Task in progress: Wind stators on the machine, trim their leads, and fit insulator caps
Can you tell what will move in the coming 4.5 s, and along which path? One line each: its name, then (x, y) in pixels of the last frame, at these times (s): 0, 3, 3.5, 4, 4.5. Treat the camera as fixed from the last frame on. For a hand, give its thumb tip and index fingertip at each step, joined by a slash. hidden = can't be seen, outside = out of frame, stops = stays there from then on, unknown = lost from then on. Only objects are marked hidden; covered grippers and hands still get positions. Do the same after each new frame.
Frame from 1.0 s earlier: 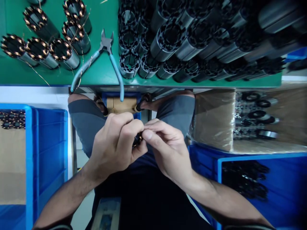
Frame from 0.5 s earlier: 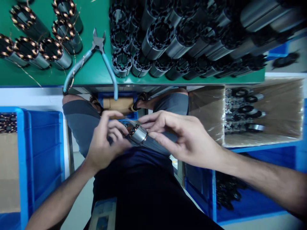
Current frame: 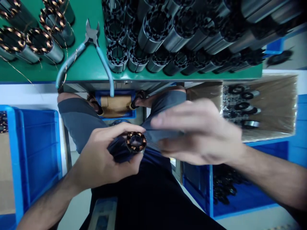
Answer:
copper-wound stator: (135, 142) hidden outside stops
copper-wound stator: hidden outside (118, 135) (147, 105) (133, 119)
left hand: (137, 147)/(144, 135) outside (123, 141)/(122, 113) unknown

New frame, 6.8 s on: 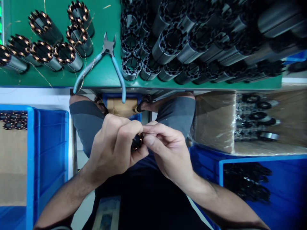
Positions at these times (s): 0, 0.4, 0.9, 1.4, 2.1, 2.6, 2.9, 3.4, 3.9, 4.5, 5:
blue-handled cutting pliers: (106, 56) (106, 56) (106, 56) (106, 56) (106, 56) (106, 56) (106, 56) (90, 37) (132, 139) (153, 149) (146, 145)
copper-wound stator: (137, 141) (133, 141) (144, 146) (153, 148) (143, 148) (144, 154) (97, 141) (81, 142) (101, 191) (113, 139) (118, 140)
left hand: (150, 139)/(142, 130) (145, 136)/(146, 138) (149, 154)/(155, 146) (154, 149)/(160, 147) (146, 153)/(153, 141) (138, 153)/(146, 152) (106, 146)/(101, 149) (84, 146)/(85, 148) outside/(100, 192) (125, 139)/(119, 142) (133, 139)/(123, 144)
right hand: (140, 137)/(141, 132) (145, 146)/(150, 148) (157, 152)/(164, 153) (156, 165)/(167, 160) (156, 155)/(187, 168) (152, 161)/(176, 165) (133, 111)/(134, 120) (63, 73)/(96, 115) (137, 159)/(126, 150) (152, 160)/(135, 143) (145, 152)/(127, 129)

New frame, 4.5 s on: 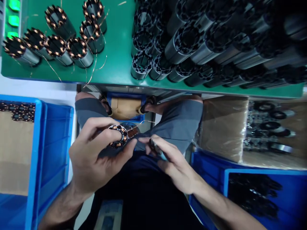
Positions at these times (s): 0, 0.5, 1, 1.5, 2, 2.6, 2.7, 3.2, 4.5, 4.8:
blue-handled cutting pliers: (157, 150) (150, 145) (142, 138) (146, 131) (150, 132) (139, 129) (136, 131) (137, 133) (152, 140) (149, 141)
copper-wound stator: (21, 52) (21, 52) (21, 52) (21, 52) (21, 52) (21, 52) (21, 52) (21, 52) (125, 134) (120, 137)
copper-wound stator: (118, 136) (123, 138) (117, 133) (129, 122) (134, 123) outside outside outside hidden hidden
left hand: (130, 137)/(124, 140) (138, 138)/(127, 142) (127, 133)/(117, 138) (130, 122)/(132, 126) (137, 123)/(134, 127) (11, 143)/(6, 142) outside outside (142, 135)/(129, 139) (137, 136)/(125, 140)
right hand: (155, 161)/(139, 142) (148, 152)/(132, 127) (140, 142)/(123, 129) (142, 135)/(135, 115) (140, 138)/(138, 117) (137, 132)/(131, 121) (133, 135)/(129, 125) (135, 137)/(132, 130) (149, 147)/(132, 125) (147, 148)/(128, 132)

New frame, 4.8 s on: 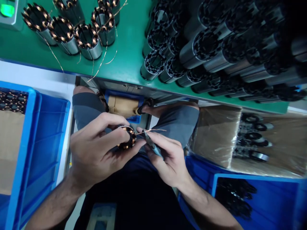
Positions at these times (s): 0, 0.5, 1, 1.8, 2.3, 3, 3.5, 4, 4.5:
blue-handled cutting pliers: (152, 144) (144, 136) (150, 135) (135, 134) (131, 134) (147, 141) (148, 142) (144, 142) (141, 133)
copper-wound stator: (125, 137) (127, 123) (134, 124) outside outside hidden hidden hidden hidden
copper-wound stator: (40, 23) (40, 23) (40, 23) (40, 23) (40, 23) outside (119, 133) (114, 136) (116, 118)
left hand: (141, 137)/(129, 142) (134, 127)/(130, 125) (142, 128)/(136, 127) outside outside (35, 73)/(27, 76) (134, 133)/(122, 138) (131, 136)/(118, 142) (121, 127)/(113, 124)
right hand: (148, 150)/(133, 133) (141, 138)/(136, 118) (139, 137)/(137, 119) unknown

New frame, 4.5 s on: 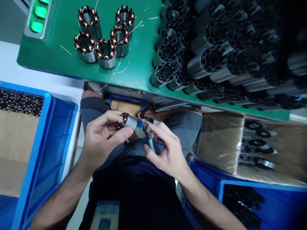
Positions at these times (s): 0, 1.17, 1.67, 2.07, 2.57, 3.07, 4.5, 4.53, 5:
blue-handled cutting pliers: (149, 137) (149, 135) (137, 136) (135, 138) (132, 142) (155, 145) (149, 134) (149, 134) (153, 135)
copper-wound stator: (128, 122) (132, 122) outside outside hidden hidden hidden hidden hidden
copper-wound stator: (86, 47) (86, 47) (86, 47) (86, 47) (86, 47) (115, 110) (134, 126) (134, 126) (141, 127)
left hand: (133, 131)/(125, 127) (139, 121)/(131, 123) outside outside (70, 64)/(65, 52) (122, 112)/(118, 113) (145, 125)/(138, 128) (145, 125)/(139, 128) (152, 129)/(145, 130)
right hand: (146, 143)/(138, 121) (143, 141)/(139, 124) (135, 143)/(133, 125) unknown

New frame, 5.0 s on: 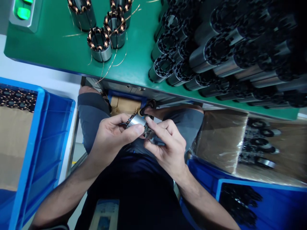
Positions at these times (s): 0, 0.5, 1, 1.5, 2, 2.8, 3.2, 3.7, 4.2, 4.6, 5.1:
blue-handled cutting pliers: (150, 133) (148, 129) (135, 134) (130, 140) (152, 140) (152, 148) (144, 137) (148, 134) (144, 127) (137, 131) (136, 134)
copper-wound stator: (137, 125) (21, 119) outside outside outside outside outside outside outside hidden hidden
copper-wound stator: (99, 44) (99, 44) (99, 44) (99, 44) (101, 92) (123, 141) (126, 123) (135, 125) (110, 116) outside outside
left hand: (148, 127)/(141, 128) (32, 124)/(27, 121) outside (45, 67)/(36, 51) (115, 95)/(106, 100) (141, 143)/(126, 146) (133, 126)/(126, 127) (145, 123)/(140, 126) (120, 112)/(113, 117) outside (2, 111)/outside
right hand: (143, 136)/(143, 117) (145, 135)/(148, 114) (134, 139)/(131, 120) (128, 144)/(122, 125) (148, 143)/(140, 128) (147, 151)/(131, 134) (144, 141)/(138, 121) (142, 136)/(141, 116) (139, 134)/(133, 118) (134, 135)/(137, 116) (134, 139)/(133, 120)

